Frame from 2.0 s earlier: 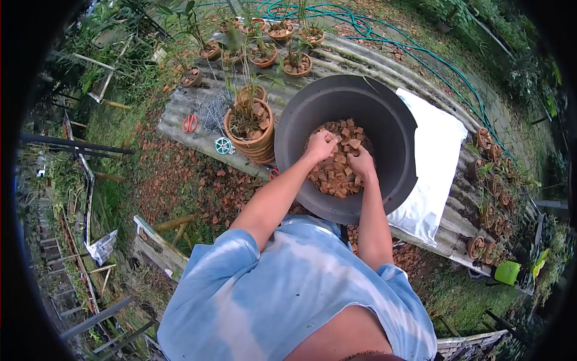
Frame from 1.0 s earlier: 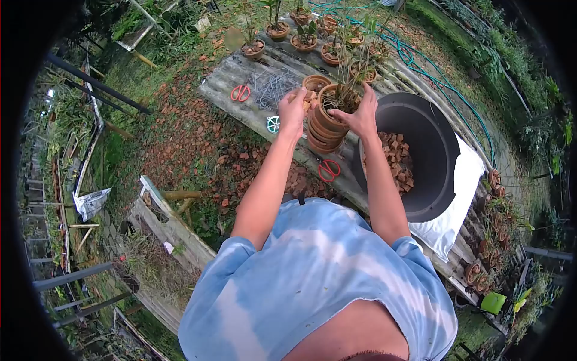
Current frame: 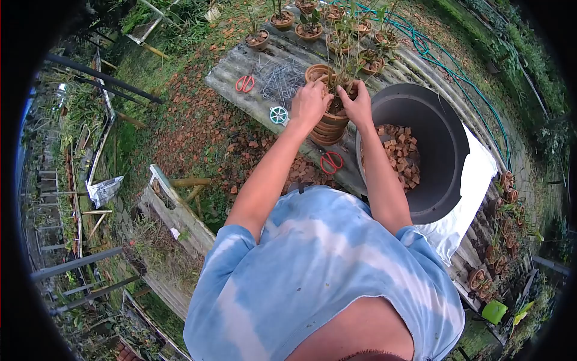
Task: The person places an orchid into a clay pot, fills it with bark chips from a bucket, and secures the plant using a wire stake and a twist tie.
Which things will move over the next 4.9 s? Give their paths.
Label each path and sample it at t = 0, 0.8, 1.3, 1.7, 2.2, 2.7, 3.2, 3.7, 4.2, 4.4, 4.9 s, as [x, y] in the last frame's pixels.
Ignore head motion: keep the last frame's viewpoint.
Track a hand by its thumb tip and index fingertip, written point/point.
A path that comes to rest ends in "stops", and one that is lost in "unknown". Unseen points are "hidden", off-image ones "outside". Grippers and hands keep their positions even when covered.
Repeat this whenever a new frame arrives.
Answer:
handful of brown bark chips: [321, 88] [310, 88] [304, 79] [318, 94] [320, 79] [322, 76] [325, 78] [324, 80] [324, 84] [322, 85] [319, 78]
left hand: [330, 96]/[321, 90] [323, 96]/[314, 86] [315, 80]/[310, 75] [319, 91]/[318, 89] [328, 71]/[324, 68] [330, 73]/[328, 70] [330, 80]/[329, 74] [323, 81]/[326, 76] [321, 85]/[332, 75] [317, 87]/[330, 76] [322, 76]/[324, 71]
right hand: [338, 88]/[349, 86] [341, 87]/[350, 88] [341, 88]/[350, 88] [339, 87]/[349, 87] [340, 91]/[350, 89] [341, 91]/[350, 90] [339, 94]/[350, 91] [337, 94]/[351, 82] [335, 92]/[344, 79] [332, 95]/[335, 82] [335, 96]/[341, 81]

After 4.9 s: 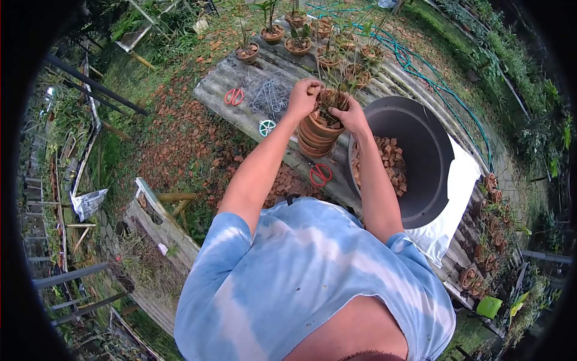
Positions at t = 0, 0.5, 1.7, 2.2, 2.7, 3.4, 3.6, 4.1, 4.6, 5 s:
handful of brown bark chips: [312, 91] [309, 83] [315, 111] [315, 110] [310, 95] [312, 109] stops
left hand: [316, 90]/[318, 84] [315, 78]/[311, 78] [317, 116]/[311, 109] [318, 115]/[314, 109] [314, 94]/[313, 87] [315, 109]/[313, 104] [316, 112]/[311, 107] [310, 108]/[314, 99] [308, 109]/[311, 107] [314, 111]/[310, 103]

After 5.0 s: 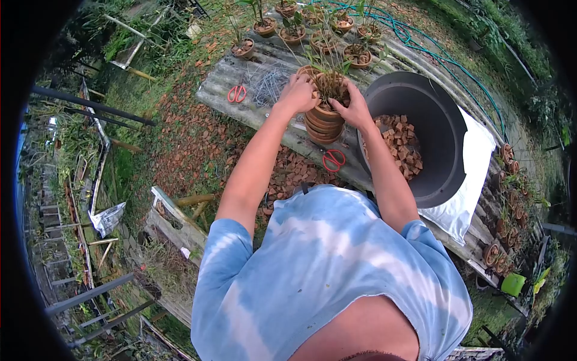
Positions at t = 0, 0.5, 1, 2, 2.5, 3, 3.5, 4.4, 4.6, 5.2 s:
left hand: [317, 97]/[312, 89] [314, 90]/[312, 82] [328, 111]/[324, 104] [330, 97]/[316, 82] [334, 102]/[316, 80] [332, 103]/[321, 86] [329, 101]/[318, 89] [327, 104]/[320, 86] stops
right hand: [330, 99]/[338, 81] [352, 103]/[359, 90] [349, 106]/[351, 100] [347, 105]/[349, 96] [345, 107]/[349, 100] [340, 108]/[345, 101] [335, 108]/[341, 105] [331, 109]/[340, 107] [332, 109]/[343, 107] [330, 106]/[370, 98]

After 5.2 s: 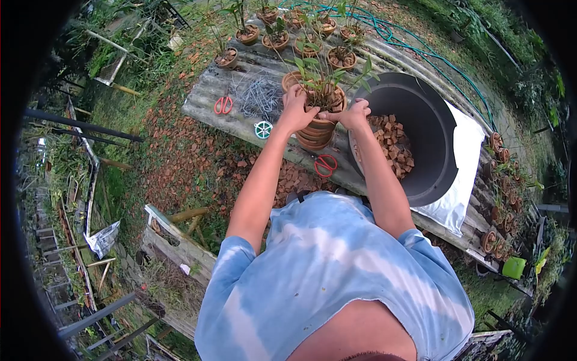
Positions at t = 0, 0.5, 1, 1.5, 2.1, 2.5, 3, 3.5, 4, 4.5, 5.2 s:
bent metal wire stake: hidden hidden hidden hidden hidden hidden hidden hidden hidden [248, 106] [244, 82]
left hand: [320, 111]/[307, 92] [320, 117]/[309, 90] [317, 116]/[306, 85] [317, 115]/[298, 84] [319, 116]/[303, 90] [317, 113]/[300, 87] [315, 107]/[296, 90] [282, 153]/[287, 161] [223, 198]/[223, 201] [222, 167]/[224, 168] [227, 126]/[230, 127]
right hand: [320, 113]/[358, 102] [317, 117]/[345, 96] [346, 111]/[355, 90] [340, 109]/[335, 95] [342, 108]/[337, 94] [345, 108]/[342, 91] [350, 115]/[353, 110] [305, 165]/[307, 162] [248, 158]/[252, 155] [245, 118]/[249, 110] [243, 85]/[246, 85]

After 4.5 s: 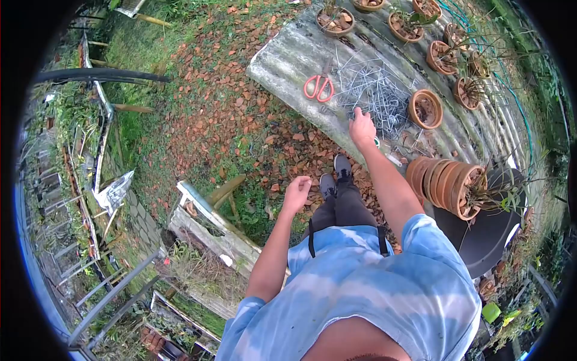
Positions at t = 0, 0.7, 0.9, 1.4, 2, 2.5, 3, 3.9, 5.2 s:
bent metal wire stake: [357, 106] [379, 87] [384, 79] [376, 95] [398, 82] [415, 103] [413, 113] [416, 164] [484, 235]
left hand: [310, 181]/[309, 179] [338, 141]/[338, 139] [327, 138]/[329, 137] [377, 96]/[387, 101] [390, 106]/[395, 95] [368, 89]/[369, 80] [379, 105]/[376, 94] [404, 192]/[411, 190] [463, 226]/[466, 221]
right hand: [350, 122]/[357, 112] [378, 94]/[379, 91] [389, 80]/[390, 81] [384, 104]/[384, 100] [431, 123]/[423, 114] [427, 145]/[425, 136] [410, 159]/[414, 145] [395, 222]/[406, 211] [448, 243]/[456, 234]

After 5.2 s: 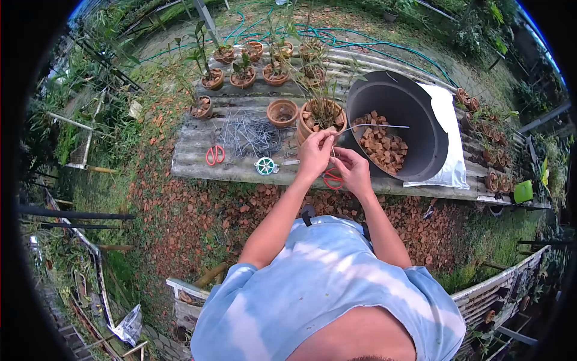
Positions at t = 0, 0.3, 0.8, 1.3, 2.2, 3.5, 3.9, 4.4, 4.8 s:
bent metal wire stake: [358, 125] [367, 121] [345, 105] [327, 119] [328, 120] [326, 118] [333, 107] [329, 102] [327, 105]
left hand: [330, 138]/[333, 134] [329, 135]/[330, 125] [310, 132]/[307, 123] [317, 134]/[313, 123] [316, 128]/[310, 117] [328, 143]/[328, 134] [324, 130]/[319, 120] [329, 115]/[324, 111] [326, 114]/[322, 115]
right hand: [334, 159]/[334, 148] [341, 145]/[343, 136] [331, 138]/[333, 126] [331, 138]/[332, 128] [331, 141]/[332, 131] [336, 142]/[334, 132] [339, 118]/[344, 107] [334, 114]/[335, 110] [336, 120]/[338, 117]

